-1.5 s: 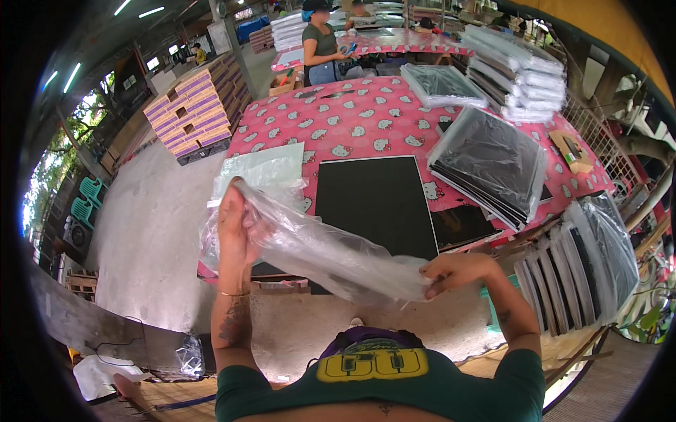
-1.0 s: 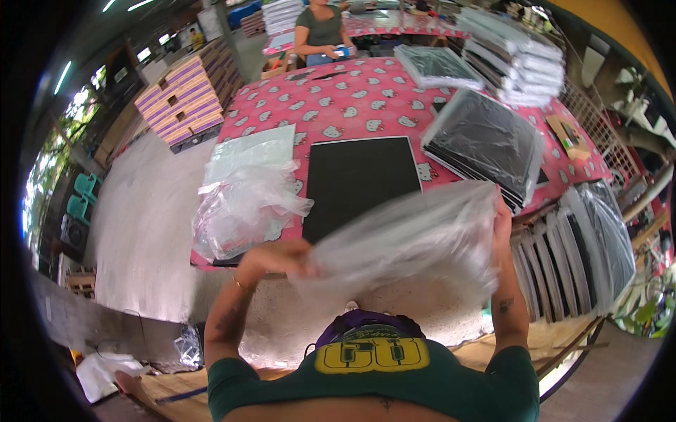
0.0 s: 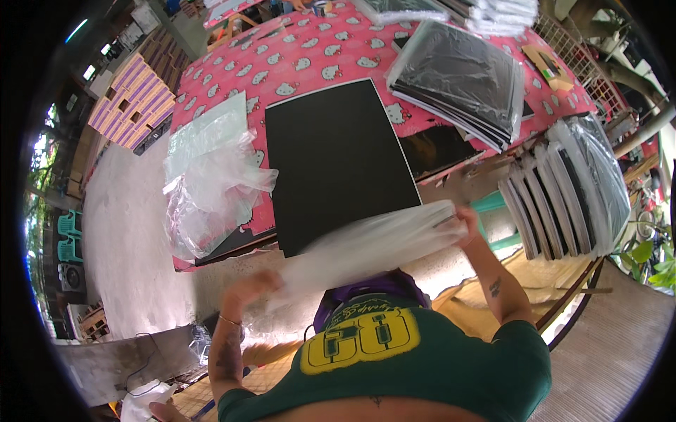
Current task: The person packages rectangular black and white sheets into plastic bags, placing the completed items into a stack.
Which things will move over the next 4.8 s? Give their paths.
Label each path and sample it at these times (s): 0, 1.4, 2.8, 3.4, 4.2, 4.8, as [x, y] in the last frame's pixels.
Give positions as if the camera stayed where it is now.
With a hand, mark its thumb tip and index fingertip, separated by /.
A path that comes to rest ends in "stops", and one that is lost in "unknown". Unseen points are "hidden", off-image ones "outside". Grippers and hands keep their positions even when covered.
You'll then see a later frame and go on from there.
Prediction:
clear plastic bag: [364, 251] [336, 250] [417, 53] [454, 72] [459, 76] [459, 76]
black and white sheet: [338, 164] [305, 163] [417, 51] [454, 71] [459, 76] [459, 76]
clear plastic bag: hidden hidden hidden hidden [225, 196] [275, 118]
left hand: [260, 280]/[272, 275] [274, 265]/[267, 249] [339, 89]/[343, 97] [389, 96]/[390, 94] [199, 175]/[207, 177] [249, 135]/[225, 110]
right hand: [443, 228]/[425, 227] [430, 237]/[428, 225] [478, 113]/[478, 116] [511, 122]/[522, 123] [248, 213]/[240, 186] [313, 115]/[308, 115]

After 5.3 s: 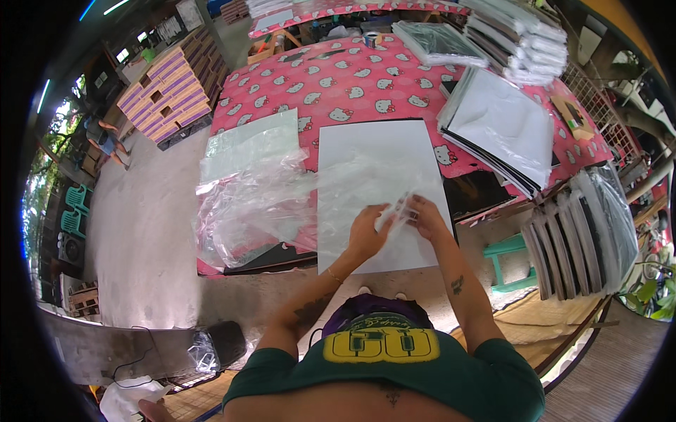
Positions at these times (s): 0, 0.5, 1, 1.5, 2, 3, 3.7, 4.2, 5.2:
clear plastic bag: [364, 195] [381, 207] [415, 214] [402, 249] [445, 240] [387, 279] [374, 70] [361, 76] [501, 116]
black and white sheet: [378, 190] [378, 190] [378, 190] [378, 190] [378, 190] [382, 203] [376, 120] [361, 83] [501, 117]
left hand: [392, 219]/[388, 205] [343, 206]/[341, 207] [372, 216]/[381, 204] [304, 229]/[324, 221] [339, 253]/[340, 252] [316, 286]/[314, 269] [232, 115]/[243, 94] [288, 151]/[292, 147] [447, 140]/[448, 139]
right hand: [410, 196]/[406, 196] [447, 202]/[429, 189] [457, 187]/[464, 184] [484, 213]/[471, 209] [499, 201]/[483, 204] [455, 272]/[457, 261] [520, 102]/[512, 90] [452, 131]/[448, 131] [540, 156]/[549, 161]

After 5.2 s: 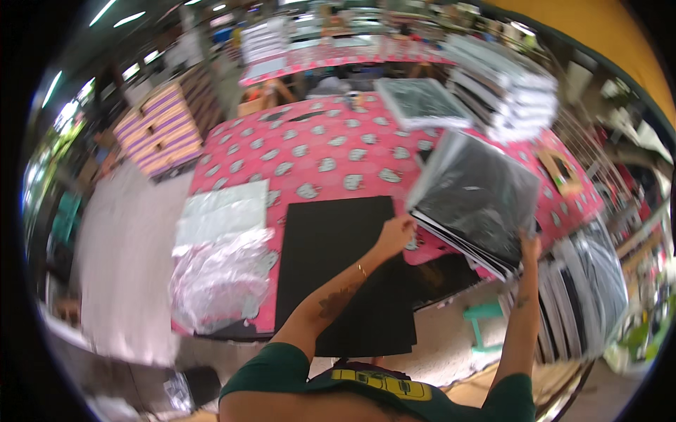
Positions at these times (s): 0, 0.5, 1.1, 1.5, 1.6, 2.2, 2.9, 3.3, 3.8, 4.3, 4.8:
clear plastic bag: hidden hidden [238, 282] [253, 305] [261, 314] [313, 306] [428, 323] [328, 326] [317, 346] [330, 292] [326, 320]
clear plastic bag: hidden hidden hidden hidden hidden [226, 351] [154, 281] [170, 340] stops
left hand: [412, 227]/[413, 226] [226, 297]/[219, 281] [227, 284]/[228, 291] [237, 274]/[230, 280] [269, 271]/[261, 271] [326, 333]/[322, 328] [192, 285]/[187, 278] [285, 295]/[285, 296] [269, 307]/[260, 278] [272, 263]/[265, 243] [244, 324]/[242, 313]
right hand: [519, 231]/[529, 233] [351, 268]/[353, 255] [238, 321]/[240, 297] [291, 315]/[275, 291] [292, 322]/[275, 294] [333, 301]/[324, 301] [477, 282]/[483, 271] [350, 321]/[353, 318] [347, 357]/[338, 349] [412, 308]/[415, 280] [415, 348]/[419, 341]

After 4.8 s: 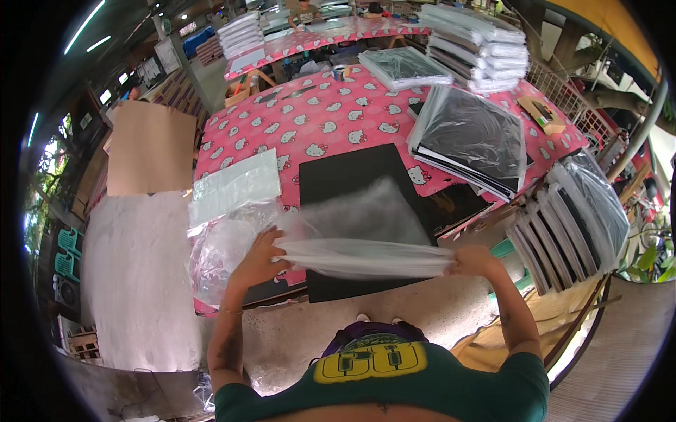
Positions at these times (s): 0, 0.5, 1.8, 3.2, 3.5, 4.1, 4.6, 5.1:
clear plastic bag: [364, 241] [378, 252] [379, 306] [349, 117] [367, 144] [454, 120] [474, 149] [478, 146]
black and white sheet: [362, 216] [362, 216] [367, 220] [349, 144] [367, 147] [453, 120] [474, 149] [478, 146]
left hand: [284, 260]/[280, 251] [262, 232]/[264, 230] [317, 305]/[310, 292] [259, 178]/[258, 172] [296, 220]/[297, 218] [367, 171]/[368, 180] [231, 264]/[209, 258] [243, 256]/[219, 249]
right hand: [449, 260]/[451, 256] [477, 223]/[463, 228] [447, 286]/[448, 268] [460, 144]/[449, 137] [438, 196]/[432, 194] [509, 151]/[509, 154] [507, 145]/[525, 147] [272, 196]/[280, 174]

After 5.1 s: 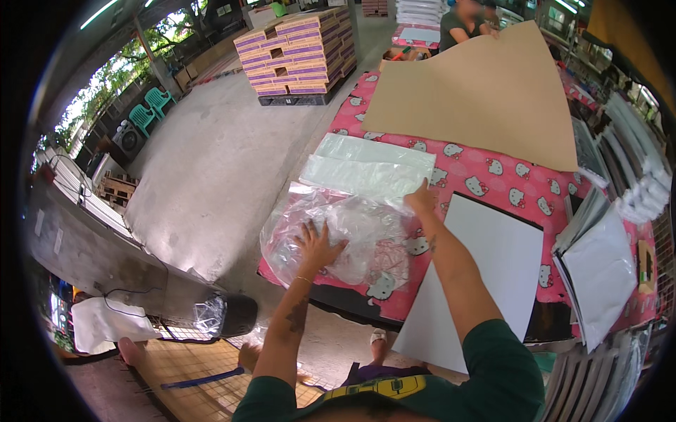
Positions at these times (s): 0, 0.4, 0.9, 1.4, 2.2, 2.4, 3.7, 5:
clear plastic bag: [327, 237] [327, 237] [327, 237] [327, 237] [408, 315] [473, 330] [488, 358] [496, 388]
stack of folded plastic bags: [370, 169] [365, 182] [358, 186] [350, 214] stops
left hand: [344, 245]/[321, 220] [346, 263]/[325, 241] [345, 270]/[326, 242] [342, 252]/[331, 231] [379, 260]/[358, 274] [435, 263]/[417, 280] [497, 336]/[492, 334] [458, 362]/[458, 356]
right hand: [408, 199]/[428, 182] [411, 232]/[421, 208] [395, 222]/[417, 202] [428, 238]/[441, 224] [465, 311]/[462, 307] [524, 322]/[533, 313] [528, 368]/[527, 355] [566, 379]/[556, 371]

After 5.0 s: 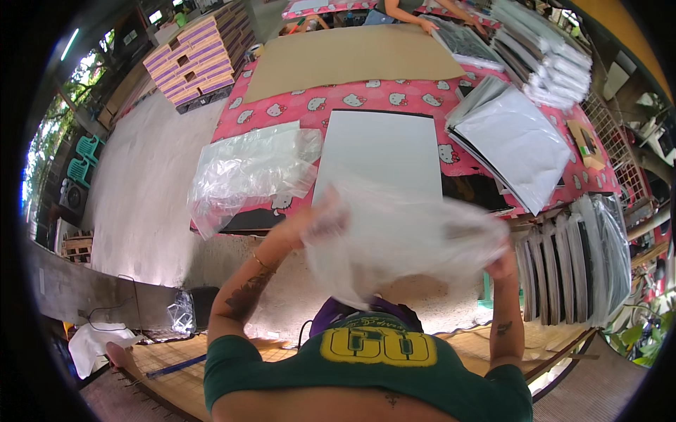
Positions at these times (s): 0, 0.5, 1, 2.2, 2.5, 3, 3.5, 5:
clear plastic bag: [401, 241] [383, 275] [380, 268] [397, 45] [381, 51] [406, 58] [526, 128] [481, 118]
black and white sheet: [380, 174] [380, 174] [386, 187] [392, 99] [382, 64] [402, 65] [521, 132] [481, 118]
left hand: [334, 213]/[343, 215] [297, 255]/[308, 255] [301, 252]/[302, 240] [267, 77]/[271, 62] [297, 111]/[301, 109] [342, 111]/[342, 110] [452, 117]/[453, 119] [285, 162]/[279, 165]
right hand: [507, 231]/[490, 226] [465, 288]/[451, 285] [440, 270]/[445, 262] [521, 106]/[514, 96] [473, 117]/[470, 114] [455, 141]/[456, 139] [543, 194]/[551, 201] [326, 119]/[314, 122]

